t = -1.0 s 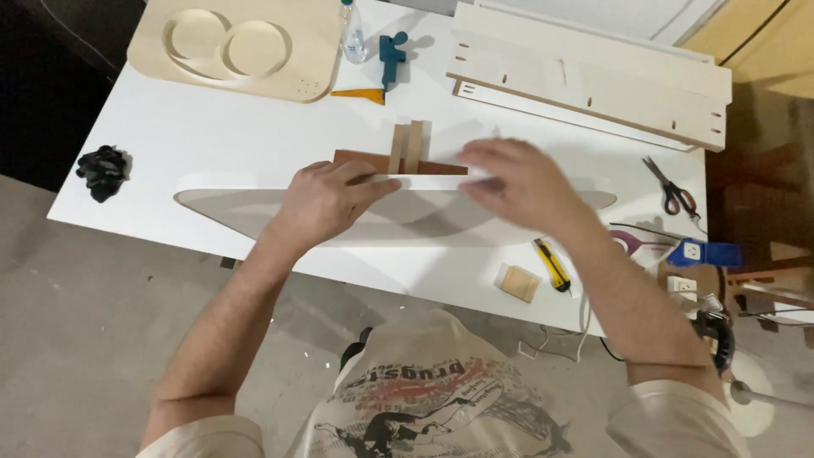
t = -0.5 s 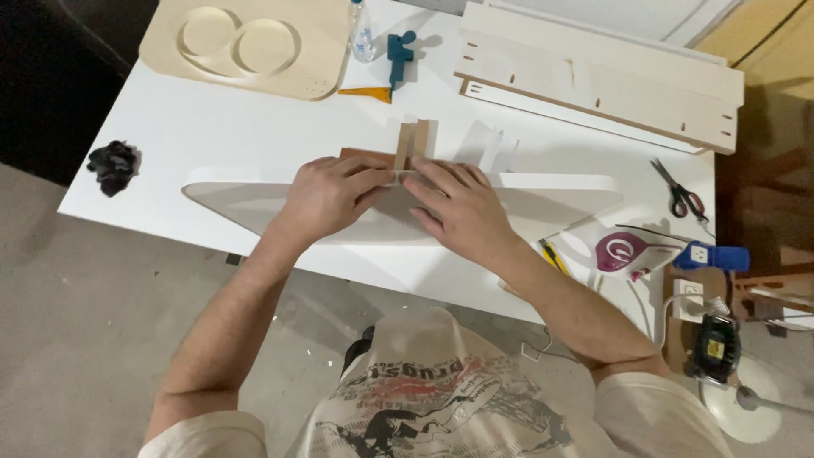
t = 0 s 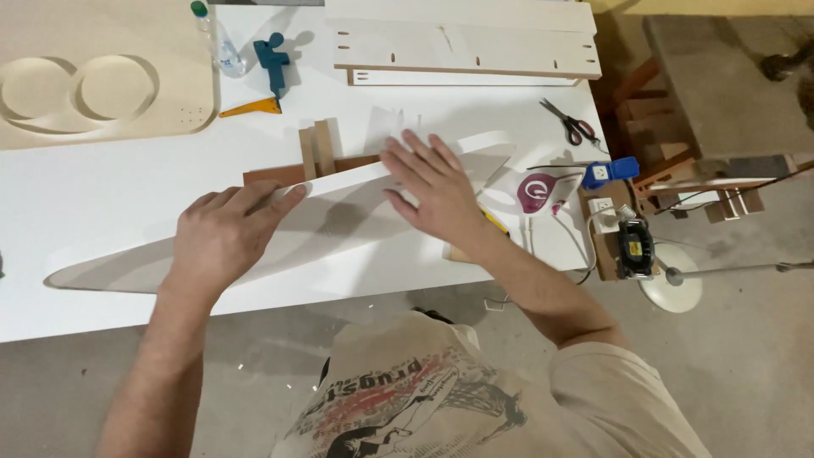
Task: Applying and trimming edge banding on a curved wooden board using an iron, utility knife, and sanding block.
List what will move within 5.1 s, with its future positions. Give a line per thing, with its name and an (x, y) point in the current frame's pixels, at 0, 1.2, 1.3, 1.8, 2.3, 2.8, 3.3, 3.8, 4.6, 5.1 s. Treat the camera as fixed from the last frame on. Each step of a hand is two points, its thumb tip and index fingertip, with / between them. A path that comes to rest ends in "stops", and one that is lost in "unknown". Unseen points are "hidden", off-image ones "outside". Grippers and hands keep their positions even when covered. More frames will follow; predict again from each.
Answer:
white rounded-corner wooden board: (295, 224) (314, 223) (316, 225) (323, 217) (309, 245) (317, 256) (321, 214) (284, 162) (290, 163) (300, 171)
folded white paper sheet: (394, 132) (394, 132) (394, 132) (394, 132) (394, 132) (386, 123) (317, 37) stops
left hand: (279, 206)/(300, 194) (207, 227)/(199, 217) (176, 233)/(156, 226) (139, 248)/(94, 249) (144, 292)/(115, 282) (132, 294)/(116, 271) (183, 279)/(164, 259) (177, 177)/(165, 201) (192, 179)/(183, 204) (188, 180)/(176, 208)
right hand: (382, 192)/(379, 156) (430, 177)/(442, 144) (468, 162)/(478, 141) (488, 180)/(494, 163) (479, 189)/(470, 183) (419, 171)/(408, 166) (481, 163)/(450, 167) (396, 121)/(421, 146) (374, 112)/(407, 144) (406, 149)/(433, 170)

